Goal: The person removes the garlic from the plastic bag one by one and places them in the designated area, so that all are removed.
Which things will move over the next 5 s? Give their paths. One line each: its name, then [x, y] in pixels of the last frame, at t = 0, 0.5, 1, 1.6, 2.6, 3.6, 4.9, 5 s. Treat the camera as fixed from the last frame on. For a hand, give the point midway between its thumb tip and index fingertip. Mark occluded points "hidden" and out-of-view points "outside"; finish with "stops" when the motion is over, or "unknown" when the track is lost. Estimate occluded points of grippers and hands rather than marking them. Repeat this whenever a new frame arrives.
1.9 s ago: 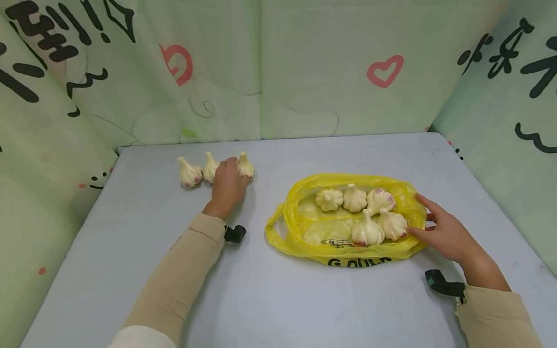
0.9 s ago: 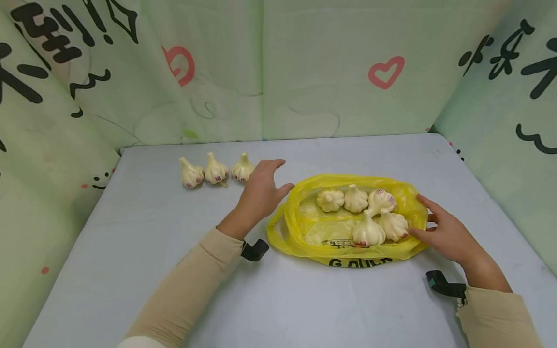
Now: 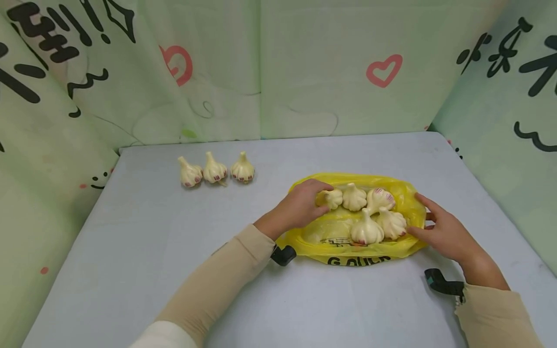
white garlic bulb: [332, 199] [333, 199] [333, 201] [330, 210] [334, 201] [308, 175] [281, 165] [281, 165]
left hand: [337, 199] [336, 200] [336, 201] [339, 209] [339, 200] [316, 173] [289, 163] [289, 162]

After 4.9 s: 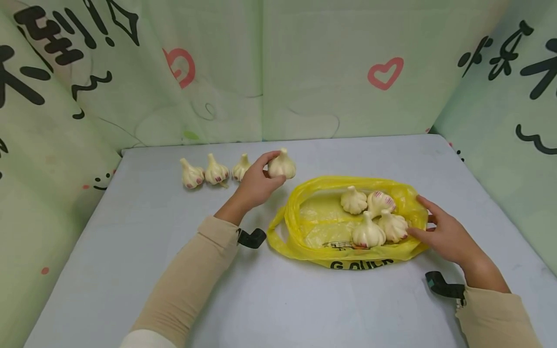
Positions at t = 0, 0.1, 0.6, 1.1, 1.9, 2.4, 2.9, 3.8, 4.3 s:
white garlic bulb: [282, 166] [282, 166] [277, 166] [276, 165] [269, 170] [269, 171] [270, 170] [269, 168] [267, 167]
left hand: [290, 164] [290, 164] [284, 164] [283, 167] [275, 171] stops

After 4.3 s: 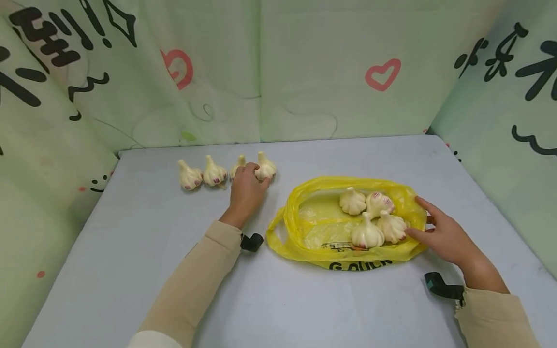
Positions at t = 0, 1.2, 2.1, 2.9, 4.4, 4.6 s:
white garlic bulb: [367, 233] [367, 233] [370, 232] [369, 231] [346, 200] [333, 195]
left hand: [273, 173] [347, 205] [371, 235] [374, 234] [353, 198] [344, 191]

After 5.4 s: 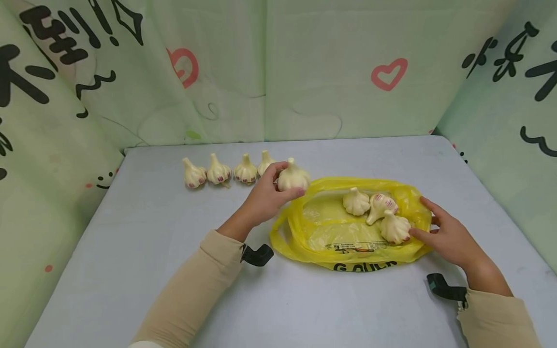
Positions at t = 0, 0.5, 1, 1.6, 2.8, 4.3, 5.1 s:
white garlic bulb: [293, 179] [273, 173] [269, 180] [269, 188] stops
left hand: [304, 175] [279, 173] [274, 181] [274, 190] [273, 188] [361, 202] [363, 201]

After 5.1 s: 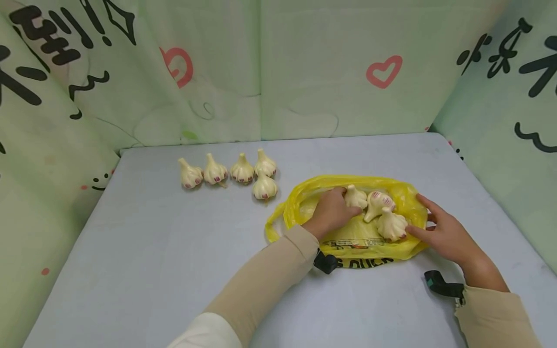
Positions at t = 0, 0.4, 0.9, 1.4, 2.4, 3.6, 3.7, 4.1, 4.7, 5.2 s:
white garlic bulb: [355, 199] [357, 205] [355, 205] [354, 207] [355, 212] [319, 197] [313, 196] [280, 189] [245, 184] [238, 187]
left hand: [360, 199] [361, 203] [362, 202] [359, 204] [360, 210] [322, 195] [315, 194] [284, 187] [248, 185] [241, 189]

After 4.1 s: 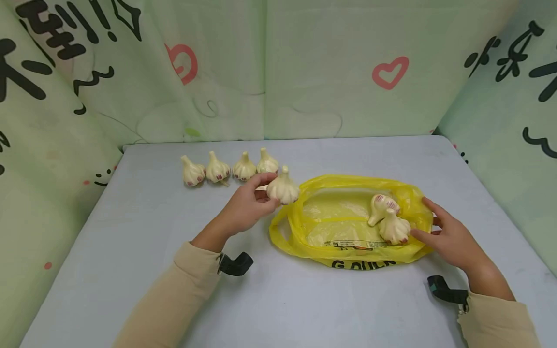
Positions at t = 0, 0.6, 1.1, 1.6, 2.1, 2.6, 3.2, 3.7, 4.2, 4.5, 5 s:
white garlic bulb: [283, 189] [247, 183] [241, 186] stops
left hand: [287, 187] [251, 184] [243, 188] [243, 191] [243, 192] [243, 191] [244, 182] [279, 180] [354, 202] [373, 210] [385, 219]

